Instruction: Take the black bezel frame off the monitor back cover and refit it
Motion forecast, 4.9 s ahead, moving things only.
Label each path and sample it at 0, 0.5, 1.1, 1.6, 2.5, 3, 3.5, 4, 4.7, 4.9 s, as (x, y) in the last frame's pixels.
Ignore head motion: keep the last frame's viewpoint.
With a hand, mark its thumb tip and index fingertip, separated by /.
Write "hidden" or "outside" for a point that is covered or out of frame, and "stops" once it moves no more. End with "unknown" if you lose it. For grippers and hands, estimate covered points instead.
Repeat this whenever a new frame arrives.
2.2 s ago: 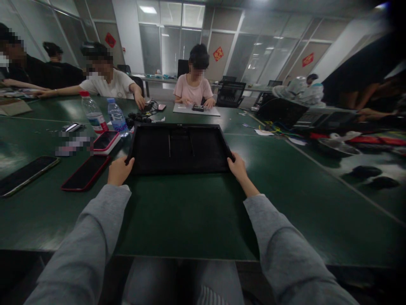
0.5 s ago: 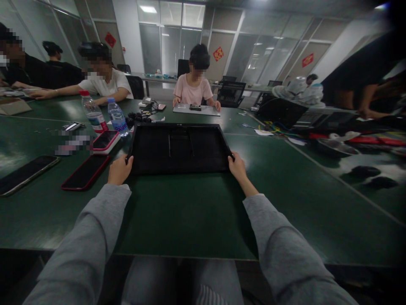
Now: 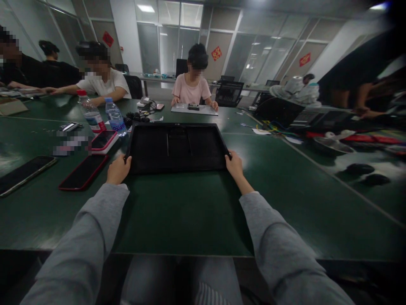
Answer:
left hand: (130, 158)/(125, 157) (140, 157)/(135, 149) (169, 161)/(168, 153) (167, 160)/(168, 154) (163, 158)/(163, 149) (133, 154)/(128, 145) stops
right hand: (226, 154)/(225, 150) (222, 154)/(225, 147) (178, 161)/(176, 152) (179, 162)/(178, 153) (179, 161)/(179, 153) (206, 157)/(204, 149) (225, 153)/(228, 148) stops

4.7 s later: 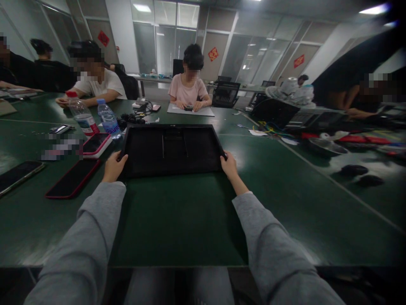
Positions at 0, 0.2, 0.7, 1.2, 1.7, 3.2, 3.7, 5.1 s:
left hand: (127, 156)/(123, 151) (127, 156)/(124, 151) (126, 156)/(123, 151) (126, 156)/(122, 151) (126, 157)/(122, 151) (152, 162)/(149, 154) (130, 157)/(123, 152) (111, 156)/(103, 153)
right hand: (221, 156)/(222, 151) (222, 156)/(222, 151) (222, 157)/(222, 151) (221, 157)/(222, 151) (221, 157)/(222, 151) (200, 160)/(201, 150) (218, 155)/(223, 149) (210, 158)/(214, 149)

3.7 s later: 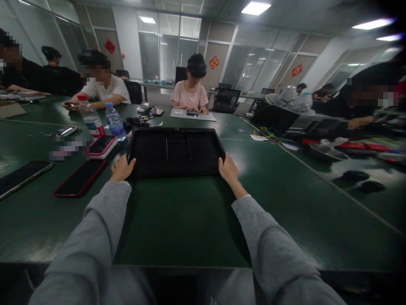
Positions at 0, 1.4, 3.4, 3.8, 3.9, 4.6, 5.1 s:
black monitor bezel frame: (176, 153) (172, 154) (300, 144) (229, 134) (210, 133) (180, 138) (180, 143)
black monitor back cover: (177, 155) (172, 156) (304, 167) stops
left hand: (135, 159)/(128, 154) (117, 158)/(109, 154) (122, 159)/(118, 156) (129, 156)/(123, 151) (132, 155)/(122, 148) (134, 153)/(136, 158) (135, 155)/(135, 158)
right hand: (221, 158)/(226, 153) (213, 161)/(217, 153) (297, 167)/(325, 157) (263, 160)/(281, 150) (259, 159)/(275, 148) (227, 158)/(228, 159) (228, 160)/(228, 161)

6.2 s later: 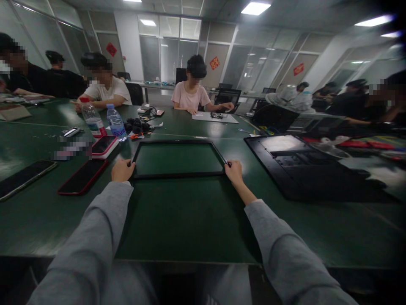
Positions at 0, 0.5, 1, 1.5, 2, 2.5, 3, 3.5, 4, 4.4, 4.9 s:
black monitor bezel frame: (178, 158) (178, 159) (178, 159) (178, 159) (179, 159) (178, 157) (184, 136) (182, 137) stops
left hand: (135, 163)/(132, 163) (134, 163)/(131, 161) (134, 163)/(132, 162) (134, 163)/(132, 162) (134, 163)/(132, 161) (133, 161)/(131, 158) (127, 152)/(119, 143) (129, 153)/(122, 147) (130, 153)/(121, 147) (131, 153)/(122, 147) (133, 157)/(129, 150)
right hand: (226, 165)/(225, 162) (226, 166)/(225, 163) (226, 166)/(225, 163) (227, 166)/(225, 163) (226, 166)/(225, 163) (226, 165)/(225, 162) (233, 157)/(235, 154) (233, 158)/(234, 154) (233, 158)/(234, 154) (233, 159)/(235, 154) (228, 163)/(232, 153)

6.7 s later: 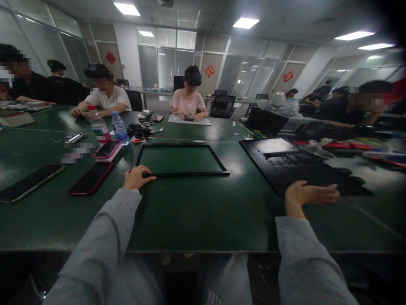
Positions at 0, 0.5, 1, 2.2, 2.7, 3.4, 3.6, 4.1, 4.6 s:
black monitor bezel frame: (180, 159) (181, 155) (185, 144) (179, 153) (180, 156) stops
black monitor back cover: (290, 164) (259, 160) (233, 156) (180, 157) stops
left hand: (154, 177)/(150, 174) (154, 173)/(148, 171) (151, 168)/(146, 166) (150, 173)/(145, 169) (139, 162)/(134, 157) (135, 162)/(131, 160) stops

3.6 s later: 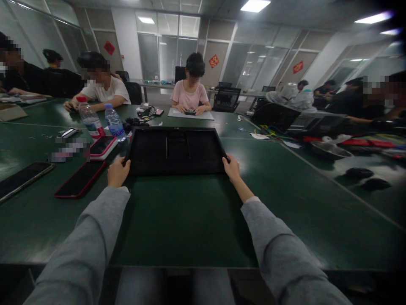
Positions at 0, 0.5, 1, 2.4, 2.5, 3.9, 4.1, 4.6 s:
left hand: (130, 161)/(126, 158) (130, 158)/(126, 160) (129, 160)/(124, 161) (184, 174)/(183, 171) (197, 184)/(193, 184) (192, 179)/(189, 180) (176, 169)/(174, 169) (128, 159)/(120, 153)
right hand: (223, 157)/(223, 154) (224, 156)/(223, 154) (225, 156)/(225, 154) (188, 165)/(185, 158) (188, 165)/(185, 158) (188, 166)/(184, 160) (190, 167)/(185, 162) (226, 159)/(224, 153)

